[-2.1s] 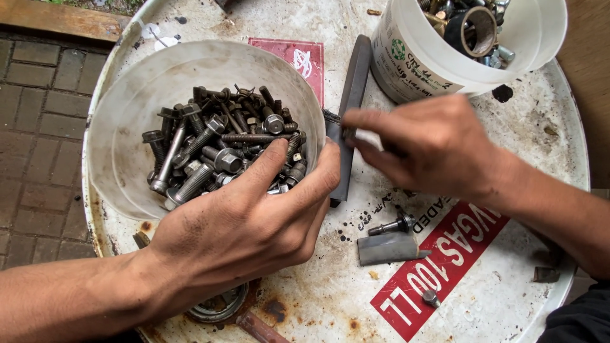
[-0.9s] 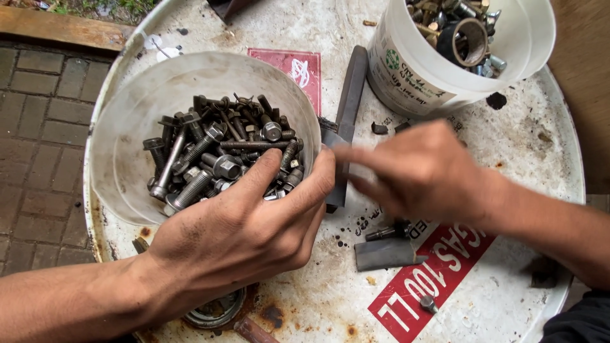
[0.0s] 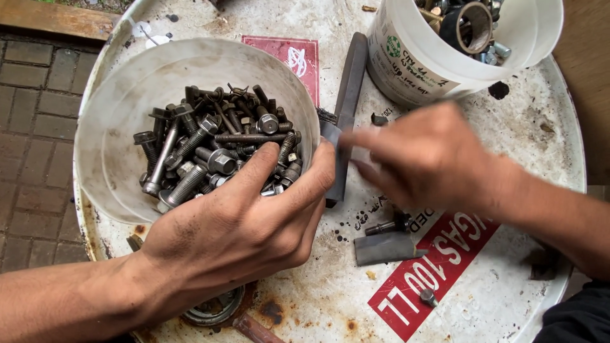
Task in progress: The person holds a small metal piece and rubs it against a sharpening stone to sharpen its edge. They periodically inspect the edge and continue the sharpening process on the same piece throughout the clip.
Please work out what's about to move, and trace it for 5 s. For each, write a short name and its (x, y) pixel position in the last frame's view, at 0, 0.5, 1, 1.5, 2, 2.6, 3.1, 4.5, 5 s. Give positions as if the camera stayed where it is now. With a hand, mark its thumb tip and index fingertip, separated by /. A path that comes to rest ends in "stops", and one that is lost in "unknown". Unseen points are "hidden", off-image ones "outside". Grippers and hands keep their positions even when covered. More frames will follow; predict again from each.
small metal bolt: (345, 153) (350, 144) (349, 127) (350, 148) (346, 179) (356, 147) (347, 172) (345, 121) (345, 133)
left hand: (309, 216)/(317, 159) (307, 212)/(320, 159) (312, 210)/(312, 158) (309, 212)/(312, 162) (309, 211)/(317, 157) (310, 212)/(316, 164) (312, 215)/(319, 164) (316, 211)/(308, 175) (314, 208)/(317, 174)
right hand: (359, 155)/(346, 151) (360, 148)/(352, 141) (356, 132)/(344, 115) (361, 154)/(351, 146) (358, 187)/(344, 172) (363, 156)/(364, 150) (354, 177)/(344, 168) (354, 125)/(340, 112) (354, 134)/(340, 124)

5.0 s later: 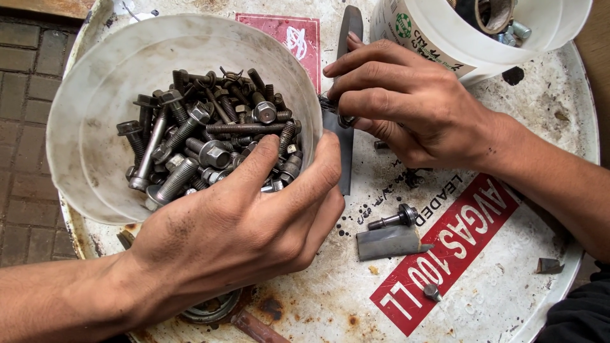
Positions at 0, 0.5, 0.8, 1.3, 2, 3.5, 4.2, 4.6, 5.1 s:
small metal bolt: (346, 120) (346, 123) (345, 125) (347, 129) (345, 163) (340, 143) (342, 143) (346, 126) (340, 130)
long dark gray sharpening stone: (345, 99) (344, 99) (344, 101) (344, 101) (340, 102) (342, 94) (338, 105) stops
left hand: (312, 204)/(315, 166) (316, 206)/(307, 173) (315, 208)/(301, 176) (316, 209)/(299, 181) (310, 214)/(299, 169) (306, 214)/(291, 173) (303, 202)/(309, 163) (304, 201)/(304, 164) (304, 200)/(297, 168)
right hand: (356, 122)/(340, 110) (358, 125)/(340, 111) (360, 124)/(340, 115) (355, 133)/(341, 115) (358, 166)/(350, 169) (347, 143)/(331, 130) (350, 144)/(343, 130) (344, 126)/(349, 109) (342, 129)/(341, 113)

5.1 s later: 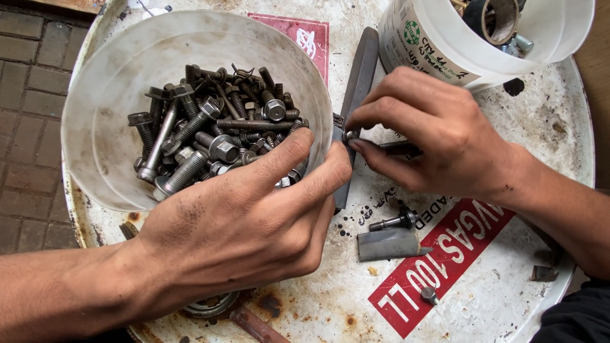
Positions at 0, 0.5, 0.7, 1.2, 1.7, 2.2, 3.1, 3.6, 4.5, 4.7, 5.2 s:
small metal bolt: (352, 135) (351, 146) (351, 158) (350, 136) (349, 152) (348, 176) (351, 151) (344, 192) (350, 158) (338, 202) (342, 192)
left hand: (317, 202)/(309, 170) (319, 202)/(321, 163) (316, 208)/(319, 161) (314, 202)/(312, 165) (314, 208)/(312, 168) (313, 217)/(314, 172) (314, 210)/(313, 160) (312, 210)/(326, 158) (314, 213)/(318, 158) (306, 209)/(318, 164) (311, 209)/(319, 164)
right hand: (353, 135)/(353, 119) (354, 149)/(348, 132) (347, 161)/(347, 141) (350, 139)/(352, 121) (349, 153)/(346, 140) (343, 182)/(342, 168) (359, 152)/(347, 143) (351, 204)/(351, 201) (361, 159)/(348, 156) (345, 206)/(332, 189) (348, 205)/(348, 184)

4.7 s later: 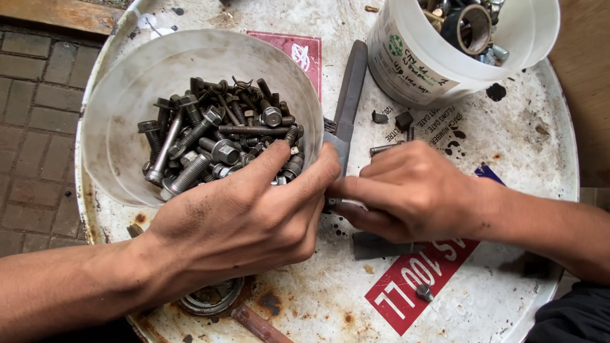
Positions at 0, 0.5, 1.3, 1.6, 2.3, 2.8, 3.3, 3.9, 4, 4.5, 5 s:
small metal bolt: (335, 201) (338, 192) (345, 136) (345, 145) (345, 183) (340, 183) (346, 176) (347, 161) (332, 205) (353, 176) (348, 158)
left hand: (304, 205)/(314, 165) (308, 205)/(315, 165) (309, 205)/(291, 184) (307, 204)/(288, 186) (309, 208)/(307, 169) (307, 201)/(291, 181) (309, 204)/(296, 177) (308, 203)/(292, 178) (310, 204)/(297, 177) (305, 204)/(297, 177) (307, 203)/(292, 180)
right hand: (341, 204)/(328, 189) (343, 203)/(343, 184) (347, 138)/(341, 126) (352, 142)/(337, 133) (342, 184)/(346, 167) (345, 185)/(343, 167) (344, 179)/(344, 162) (348, 165)/(343, 144) (341, 213)/(328, 187) (346, 176)/(343, 162) (343, 169)/(340, 151)

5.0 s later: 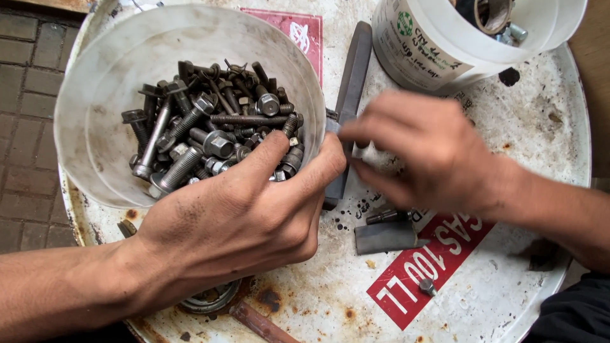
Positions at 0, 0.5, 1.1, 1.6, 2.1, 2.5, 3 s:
small metal bolt: (349, 150) (349, 178) (350, 130) (358, 106) (359, 106) (355, 111) (354, 131)
left hand: (306, 199)/(289, 174) (306, 201)/(287, 178) (305, 199)/(274, 188) (307, 203)/(295, 169) (303, 202)/(304, 170) (306, 204)/(298, 175) (307, 202)/(300, 175)
right hand: (343, 161)/(341, 142) (341, 184)/(343, 165) (352, 135)/(347, 118) (350, 110)/(350, 97) (359, 108)/(348, 98) (357, 112)/(346, 104) (345, 134)/(344, 123)

